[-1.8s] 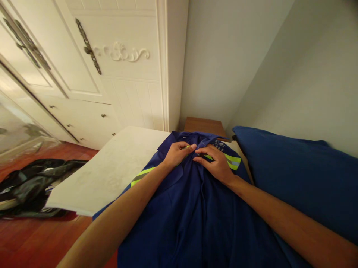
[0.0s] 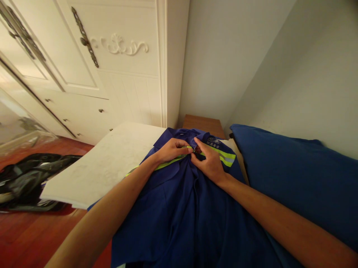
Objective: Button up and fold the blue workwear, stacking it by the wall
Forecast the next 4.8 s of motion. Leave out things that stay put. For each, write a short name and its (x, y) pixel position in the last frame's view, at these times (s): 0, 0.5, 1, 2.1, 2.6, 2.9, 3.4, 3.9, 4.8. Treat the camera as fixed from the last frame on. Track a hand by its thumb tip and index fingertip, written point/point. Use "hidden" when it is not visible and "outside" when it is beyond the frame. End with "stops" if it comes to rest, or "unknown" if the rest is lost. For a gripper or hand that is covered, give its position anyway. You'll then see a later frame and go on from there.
right hand: (193, 153)/(192, 138) (191, 153)/(191, 137) (193, 155)/(188, 140) (193, 154)/(188, 143) (191, 155)/(189, 146) (192, 154)/(192, 144) (191, 154)/(193, 143) (191, 154)/(191, 143) (190, 152)/(189, 141)

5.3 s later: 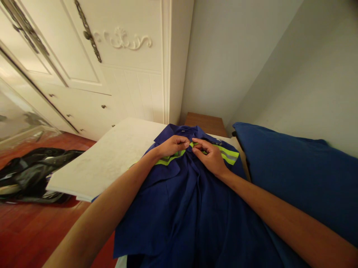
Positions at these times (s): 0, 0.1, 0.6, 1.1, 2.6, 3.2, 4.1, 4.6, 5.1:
left hand: (194, 145)/(185, 149) (194, 145)/(185, 149) (191, 145)/(189, 149) (187, 144)/(187, 150) (177, 137)/(169, 134) (163, 127)/(165, 133) (166, 136)/(170, 131) (169, 123)/(165, 134) (168, 135)/(164, 129)
right hand: (193, 148)/(191, 140) (193, 148)/(193, 139) (191, 149)/(194, 150) (190, 153)/(190, 152) (198, 139)/(197, 138) (213, 141)/(225, 152) (228, 142)/(221, 136) (231, 139)/(223, 134) (223, 135)/(219, 135)

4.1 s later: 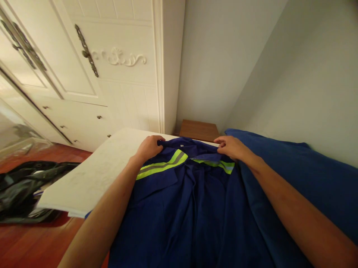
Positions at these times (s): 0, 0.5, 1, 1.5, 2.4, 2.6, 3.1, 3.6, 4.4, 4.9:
blue work shirt with reflective stripes: (191, 208) (192, 207) (191, 207) (191, 207) (192, 207) (192, 206) (193, 206) (193, 205) (192, 202) (186, 200)
left hand: (161, 146)/(165, 141) (164, 134)/(160, 143) (163, 144)/(159, 138) (156, 138)/(159, 135) (162, 152)/(170, 145) (161, 150)/(168, 144) (162, 140)/(157, 143) (163, 150)/(155, 153) (157, 132)/(154, 132) (139, 161)/(133, 155)
right hand: (220, 149)/(214, 144) (222, 146)/(215, 142) (215, 143)/(211, 142) (216, 133)/(215, 136) (221, 137)/(223, 140) (214, 147)/(221, 151) (217, 142)/(213, 137) (209, 144)/(208, 142) (219, 133)/(216, 134) (214, 138)/(209, 142)

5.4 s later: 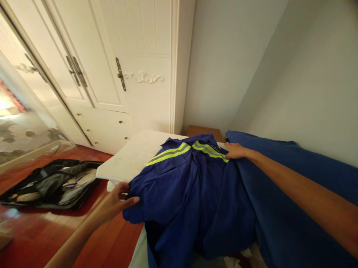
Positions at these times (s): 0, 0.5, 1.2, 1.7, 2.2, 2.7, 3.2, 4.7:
blue work shirt with reflective stripes: (193, 186) (186, 176) (178, 173) (177, 173) (176, 173) (176, 173) (176, 173) (174, 184)
left hand: (138, 194)/(132, 190) (112, 134)/(108, 130) (155, 160)/(155, 151) (155, 158)/(155, 150) (155, 158)/(155, 149) (152, 160)/(151, 151) (118, 218)/(106, 216) (100, 246)/(105, 246)
right hand: (225, 156)/(221, 149) (230, 126)/(226, 125) (200, 180)/(193, 162) (230, 226)/(206, 213) (303, 143)/(296, 144) (238, 194)/(230, 181) unknown

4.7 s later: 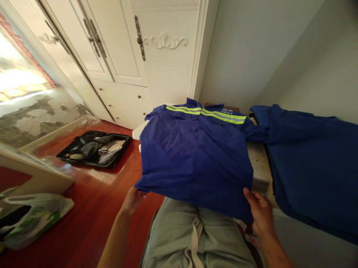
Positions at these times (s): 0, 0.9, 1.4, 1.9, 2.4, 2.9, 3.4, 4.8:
left hand: (143, 183)/(145, 184) (143, 183)/(142, 176) (156, 141)/(153, 136) (172, 116)/(169, 111) (173, 117)/(169, 113) (160, 113)/(158, 111) (158, 113)/(156, 110) (190, 112)/(185, 107)
right hand: (243, 188)/(243, 191) (226, 199)/(226, 197) unknown

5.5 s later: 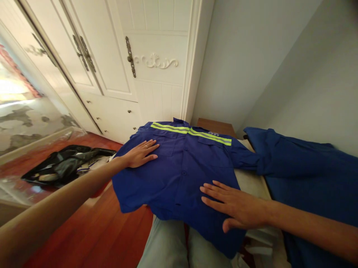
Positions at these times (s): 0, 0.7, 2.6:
blue work shirt with reflective stripes: (181, 170) (180, 173) (179, 177)
left hand: (156, 154)/(159, 144) (121, 153)/(115, 152) (105, 194)/(109, 183)
right hand: (223, 230)/(201, 200) (238, 188)/(236, 185) unknown

